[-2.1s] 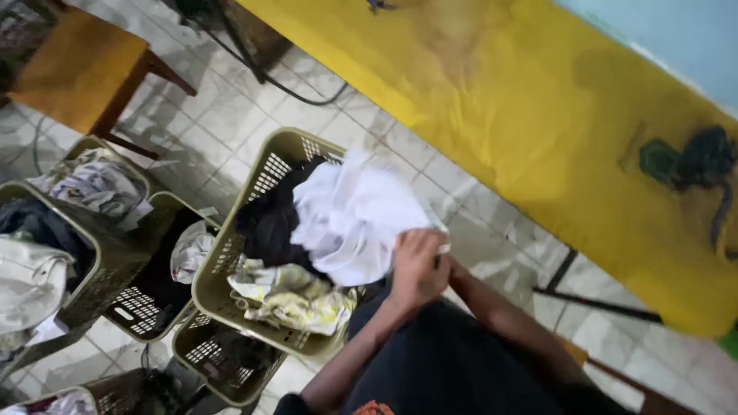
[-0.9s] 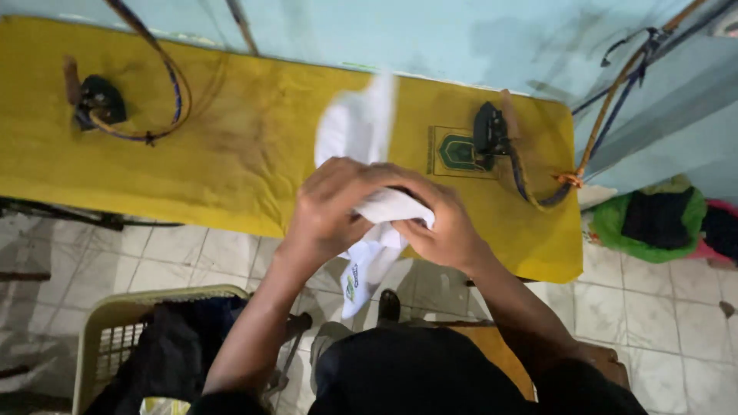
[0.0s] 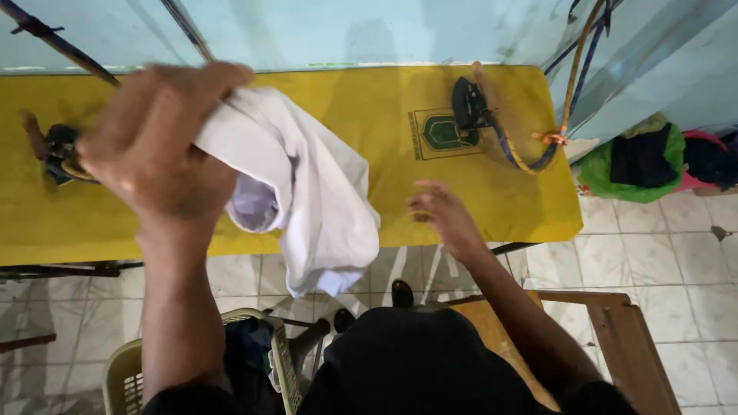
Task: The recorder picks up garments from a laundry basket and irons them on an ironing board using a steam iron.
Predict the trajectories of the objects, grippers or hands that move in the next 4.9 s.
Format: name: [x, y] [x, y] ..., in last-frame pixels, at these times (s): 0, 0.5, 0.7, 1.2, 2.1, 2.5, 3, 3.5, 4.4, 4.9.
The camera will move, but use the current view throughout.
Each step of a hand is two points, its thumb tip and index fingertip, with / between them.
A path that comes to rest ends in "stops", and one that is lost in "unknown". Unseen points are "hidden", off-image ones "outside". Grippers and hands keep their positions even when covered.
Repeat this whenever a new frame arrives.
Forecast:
white short-sleeved shirt: [306, 190] [273, 128] [286, 141] [347, 153] [362, 179] [413, 186] [481, 157] [414, 194] [369, 124] [384, 169]
left hand: [226, 60]/[236, 67] [111, 7]/outside [100, 78]/[121, 40] [148, 140]/[168, 111] [245, 116]/[260, 93] [269, 179]/[277, 159] [264, 196]/[252, 183] [150, 184]/[121, 171] [244, 196]/[242, 186] [307, 263]/[313, 256]
right hand: [424, 196]/[417, 185] [476, 166]/[472, 133] [481, 159]/[487, 123] [524, 154]/[531, 109] [454, 166]/[452, 126] [562, 115]/[549, 111] unknown

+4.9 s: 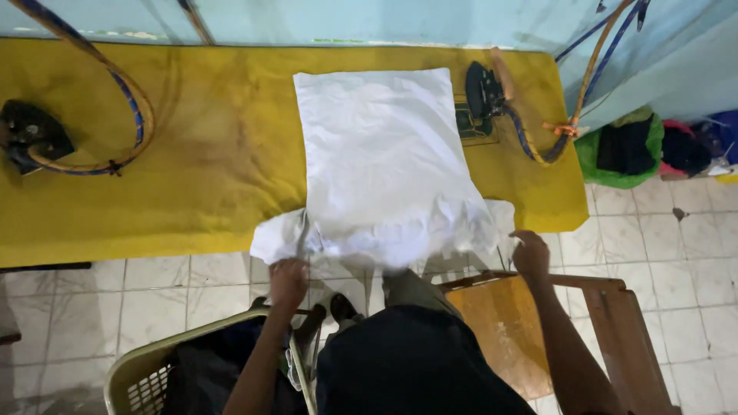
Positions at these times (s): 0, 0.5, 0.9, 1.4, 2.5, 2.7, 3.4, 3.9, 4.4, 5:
black steam iron with wooden handle: [487, 91] [487, 91] [487, 91] [487, 91] [478, 106] [484, 104] [345, 184] [322, 99] [366, 220] [362, 100]
left hand: [303, 272]/[309, 264] [333, 213]/[319, 191] [308, 120]/[297, 129] [351, 168]/[345, 146] [329, 249]/[317, 229] [326, 251]/[313, 232] [300, 228]/[278, 218] [299, 232]/[281, 222] [288, 221]/[280, 211] [322, 218]/[312, 220]
right hand: [517, 238]/[510, 233] [457, 204]/[464, 188] [428, 107]/[443, 93] [406, 137]/[404, 125] [485, 92]/[487, 100] [495, 89]/[498, 102] [351, 188]/[354, 184] [324, 93]/[322, 86] [370, 228]/[376, 223] [362, 94]/[370, 91]

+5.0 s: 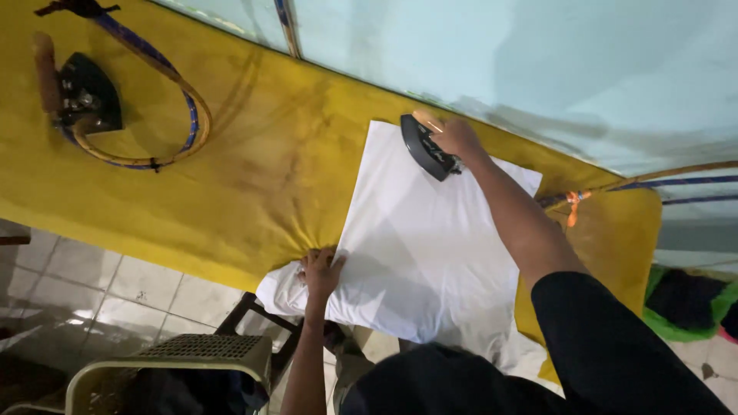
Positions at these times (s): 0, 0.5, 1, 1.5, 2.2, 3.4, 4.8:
white short-sleeved shirt: [427, 248] [427, 248] [427, 248] [427, 248] [427, 248] [427, 248] [583, 114]
black steam iron with wooden handle: [430, 146] [414, 311] [472, 172] [467, 254] [517, 183] [469, 287] [587, 260]
left hand: [346, 257]/[335, 255] [342, 247]/[331, 246] [340, 249]/[331, 248] [336, 241]/[327, 241] [336, 252]/[325, 252] [365, 254]/[368, 238] [408, 179]/[405, 170]
right hand: [432, 140]/[442, 137] [425, 324]/[423, 312] [467, 163]/[477, 165] [461, 258]/[467, 258] [520, 174]/[524, 179] [469, 282]/[464, 291] outside

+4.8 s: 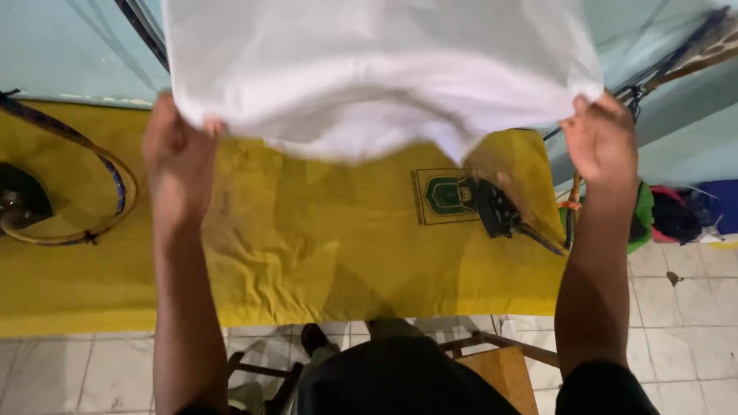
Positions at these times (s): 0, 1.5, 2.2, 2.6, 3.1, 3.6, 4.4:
white short-sleeved shirt: [375, 69] [367, 263] stops
left hand: [223, 132]/[218, 126] [320, 323]/[318, 300] [409, 255]/[400, 231] [404, 233]/[397, 210] [372, 205]/[363, 200] [461, 251]/[453, 225] [400, 234]/[400, 216]
right hand: [575, 116]/[570, 94] [469, 271]/[469, 269] [445, 240]/[438, 224] [426, 228]/[417, 215] [477, 252]/[475, 237] [482, 261]/[482, 261] [454, 239]/[445, 229]

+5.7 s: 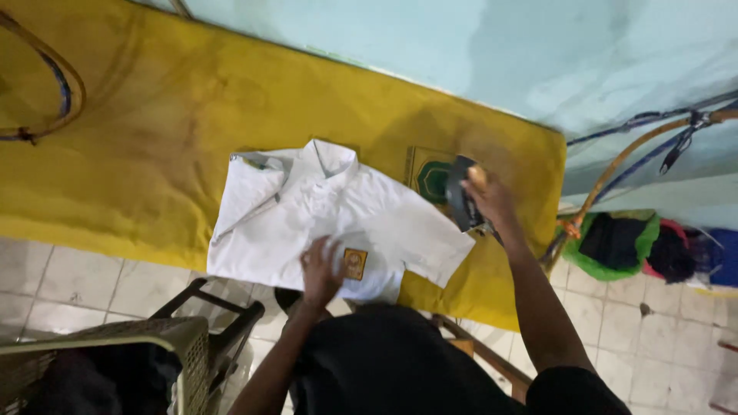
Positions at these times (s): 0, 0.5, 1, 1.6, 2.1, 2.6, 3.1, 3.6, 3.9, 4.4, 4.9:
black steam iron with wooden handle: [468, 195] [378, 212] [412, 270] [433, 280] [433, 278] [492, 215] [492, 215] [492, 215] [492, 215] [482, 209] [401, 261]
left hand: [346, 262]/[343, 243] [301, 266]/[296, 246] [291, 269]/[290, 247] [289, 269]/[292, 244] [345, 288]/[355, 266] [388, 283]/[396, 273] [398, 281]/[400, 271] [380, 287]/[402, 271] [385, 287]/[405, 270] [392, 299]/[403, 284] [295, 262]/[297, 245]
right hand: [460, 186]/[480, 183] [381, 195]/[394, 200] [417, 269]/[426, 267] [439, 271]/[452, 278] [440, 267]/[451, 266] [435, 269]/[451, 267] [447, 281]/[462, 274] [424, 260]/[429, 247] [422, 268]/[423, 261] [485, 207]/[506, 201] [408, 259]/[406, 253]

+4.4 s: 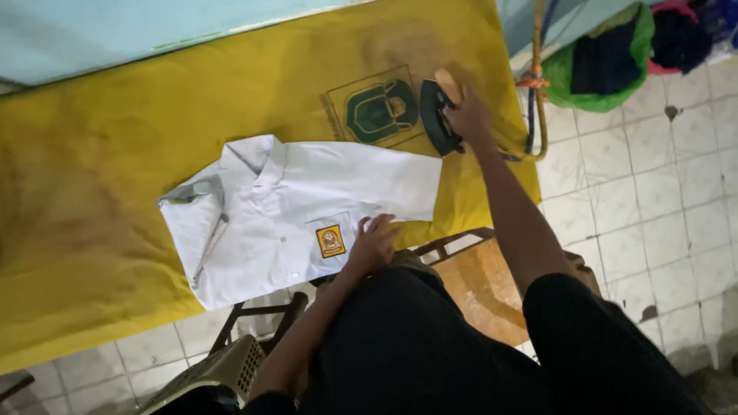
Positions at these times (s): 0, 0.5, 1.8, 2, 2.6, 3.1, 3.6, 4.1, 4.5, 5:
white short-sleeved shirt: [288, 217] [288, 217] [298, 226] [293, 224] [350, 226] [339, 221] [336, 230] stops
black steam iron with wooden handle: [443, 115] [378, 210] [429, 125] [429, 125] [429, 125] [429, 125] [439, 114] [329, 200] [316, 186] [278, 287]
left hand: [391, 246]/[395, 227] [285, 256]/[277, 241] [367, 263]/[373, 243] [378, 259]/[374, 246] [319, 237]/[319, 222] [216, 262]/[206, 265] [204, 269]/[184, 275] [199, 254]/[194, 261] [246, 252]/[225, 236] [200, 244]/[192, 252]
right hand: [444, 112]/[463, 94] [382, 206]/[380, 199] [422, 171]/[417, 153] [431, 191]/[437, 180] [352, 190]/[347, 187] [329, 164]/[312, 154] [449, 102]/[460, 96] [335, 187]/[352, 169] [327, 171]/[349, 169] [296, 285]/[283, 273]

